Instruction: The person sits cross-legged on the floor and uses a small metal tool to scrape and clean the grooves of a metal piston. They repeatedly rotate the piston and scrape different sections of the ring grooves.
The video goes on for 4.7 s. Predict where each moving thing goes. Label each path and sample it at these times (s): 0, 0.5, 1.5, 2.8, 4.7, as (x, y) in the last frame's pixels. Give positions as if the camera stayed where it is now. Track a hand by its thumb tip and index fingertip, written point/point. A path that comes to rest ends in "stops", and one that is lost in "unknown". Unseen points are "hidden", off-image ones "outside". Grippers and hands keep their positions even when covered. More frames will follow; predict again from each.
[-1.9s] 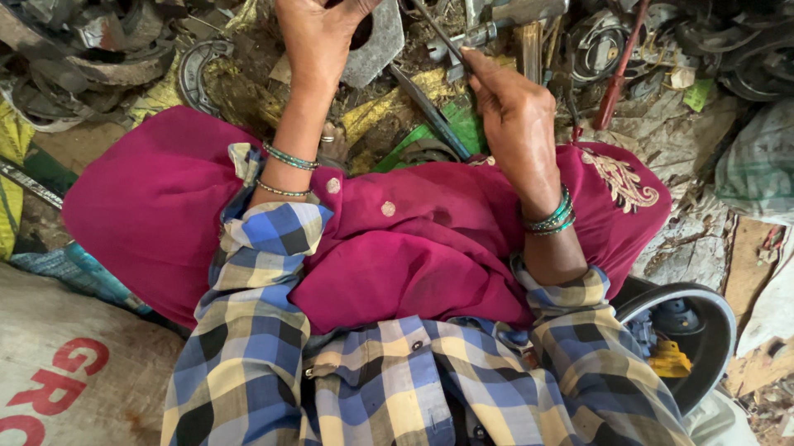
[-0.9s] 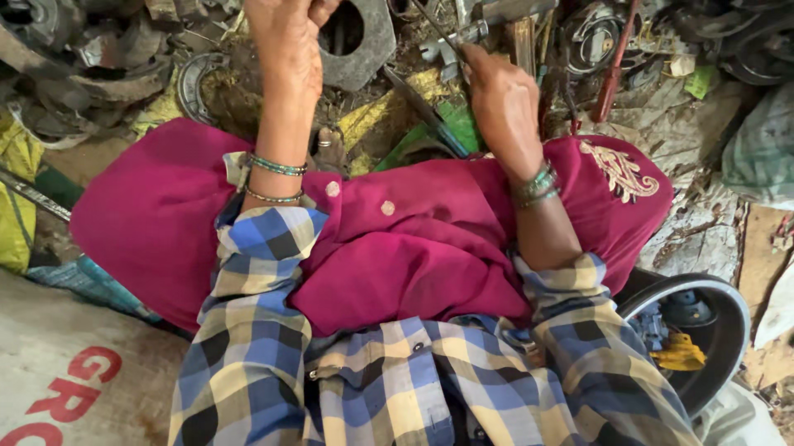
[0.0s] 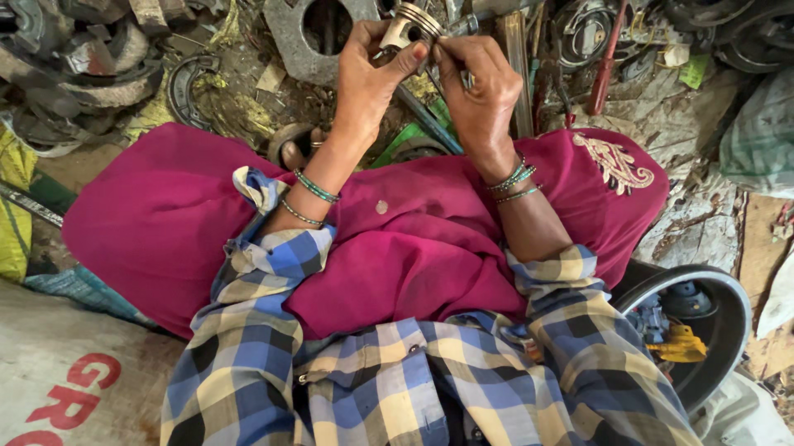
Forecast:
shiny silver piston: (411, 31) (416, 36) (380, 17) hidden hidden
thin metal scraping tool: (434, 79) (432, 78) (429, 75) (413, 16) (420, 19)
left hand: (421, 50)/(401, 32) (429, 58)/(405, 34) (382, 16)/outside unknown
right hand: (440, 49)/(446, 40) (445, 51)/(454, 45) (454, 51)/(446, 42) (452, 59)/(430, 19) (449, 54)/(438, 21)

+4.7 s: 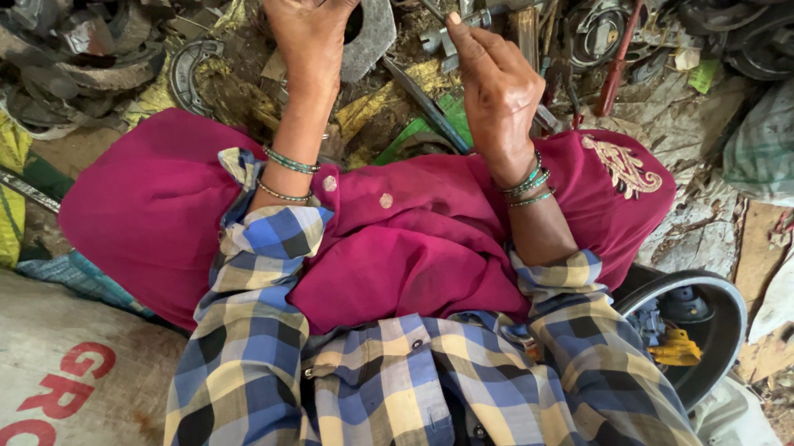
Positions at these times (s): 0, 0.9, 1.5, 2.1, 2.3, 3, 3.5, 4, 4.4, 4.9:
shiny silver piston: hidden hidden (420, 14) (432, 24) (431, 31) (430, 62) (424, 46) (424, 51) (431, 47) (426, 19)
thin metal scraping tool: (435, 11) (420, 19) (429, 75) stops
right hand: (462, 49)/(454, 14) (456, 55)/(446, 30) (437, 46)/(461, 20) (453, 59)/(448, 6) (458, 73)/(448, 14) (471, 52)/(460, 40) (435, 83)/(446, 28) (451, 61)/(456, 24) (472, 30)/(452, 25) (475, 20)/(466, 39)

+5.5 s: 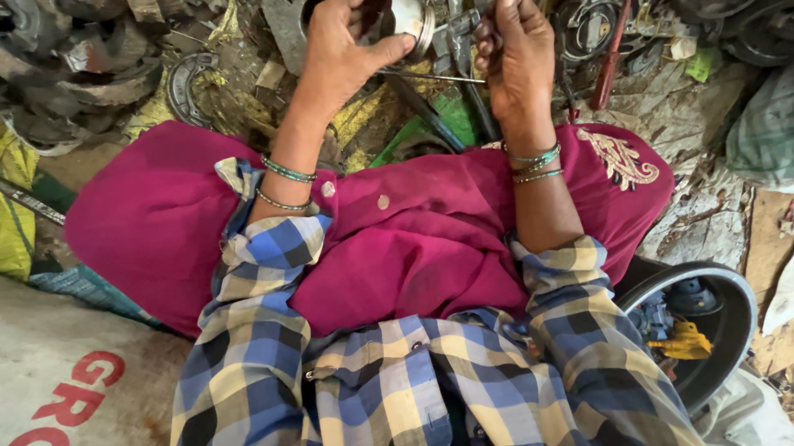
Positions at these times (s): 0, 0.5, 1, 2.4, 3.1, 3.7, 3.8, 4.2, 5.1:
shiny silver piston: (407, 25) outside outside (440, 63) (489, 82) (734, 52) hidden hidden hidden
thin metal scraping tool: (434, 77) (434, 77) (434, 77) (434, 77) (419, 95) (442, 104) (445, 105) (459, 119) (413, 82)
left hand: (411, 44)/(396, 1) outside outside (394, 39)/(396, 37) (390, 73)/(387, 60) (362, 76)/(361, 62) (363, 76)/(363, 62) (372, 80)/(372, 65) outside
right hand: (508, 1)/(502, 21) (431, 86)/(427, 74) outside (470, 67)/(462, 30) (520, 41)/(485, 25) (784, 62)/(778, 23) unknown

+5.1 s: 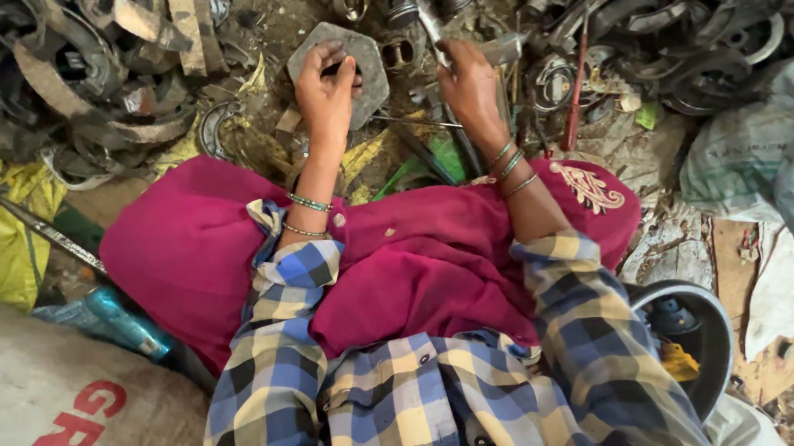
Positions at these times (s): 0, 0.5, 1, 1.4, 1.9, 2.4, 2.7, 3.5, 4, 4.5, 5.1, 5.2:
dark grimy piston: (397, 53) (400, 53) (432, 59) (416, 69) (417, 69) (416, 74) (416, 73) (425, 73) (419, 77) (418, 83) (427, 76) (428, 75)
left hand: (351, 58)/(341, 43) (360, 57)/(350, 43) (395, 77)/(383, 55) (431, 109)/(397, 43) (423, 106)/(401, 47) (424, 101)/(396, 52) (406, 90)/(396, 61) (423, 103)/(409, 53) (415, 99)/(405, 64) (400, 86)/(399, 74) (427, 114)/(411, 54) (428, 115)/(413, 53)
right hand: (438, 67)/(442, 40) (407, 71)/(408, 28) (450, 68)/(451, 58) (450, 74)/(436, 76) (438, 82)/(430, 60) (451, 82)/(430, 46) (427, 97)/(419, 54) (441, 93)/(427, 61) (429, 105)/(421, 62) (428, 109)/(419, 63) (437, 106)/(424, 56) (433, 110)/(423, 57)

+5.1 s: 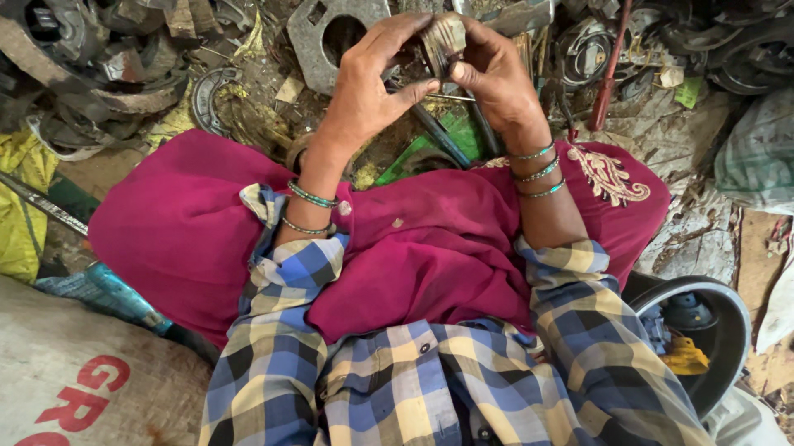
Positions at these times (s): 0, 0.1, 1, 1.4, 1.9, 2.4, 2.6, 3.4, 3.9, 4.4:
dark grimy piston: (442, 43) (443, 42) (437, 60) (428, 78) (439, 62) (432, 65) (431, 69) (455, 93) (452, 109) (450, 100)
left hand: (440, 86)/(425, 16) (441, 88)/(427, 15) (422, 76)/(417, 36) (393, 62)/(406, 31) (426, 87)/(421, 29) (416, 83)/(409, 29) (411, 65)/(409, 27) (438, 126)/(451, 76) (446, 144)/(446, 87) (445, 143)/(442, 71)
right hand: (451, 78)/(440, 18) (447, 83)/(438, 18) (434, 102)/(439, 29) (434, 119)/(431, 48) (436, 106)/(442, 30) (429, 106)/(438, 35) (428, 109)/(435, 38) (492, 83)/(446, 80) (484, 80)/(451, 93) (480, 65)/(450, 98)

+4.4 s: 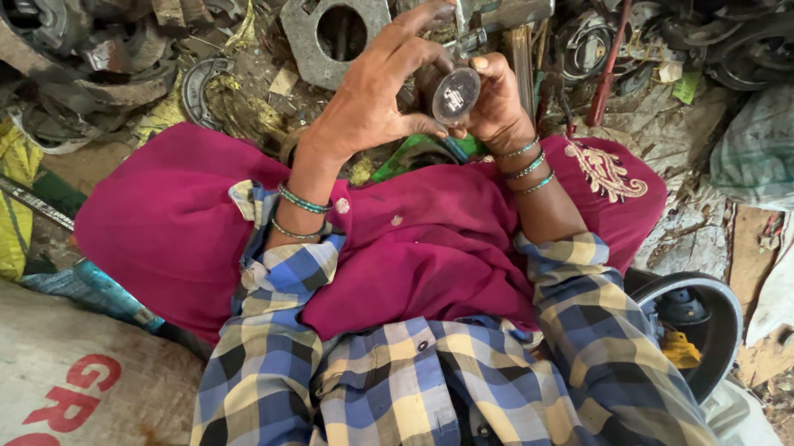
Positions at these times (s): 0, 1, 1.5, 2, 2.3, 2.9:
dark grimy piston: (449, 92) (459, 21) (448, 29) (456, 25) (453, 27) (454, 34)
left hand: (444, 136)/(442, 61) (431, 52)/(433, 43) (413, 45)/(417, 45) (445, 72)/outside (439, 71)/outside (437, 82)/outside
right hand: (480, 55)/(450, 90) (499, 14)/(444, 12) (487, 32)/(453, 20) (440, 75)/outside (448, 77)/outside (443, 76)/outside

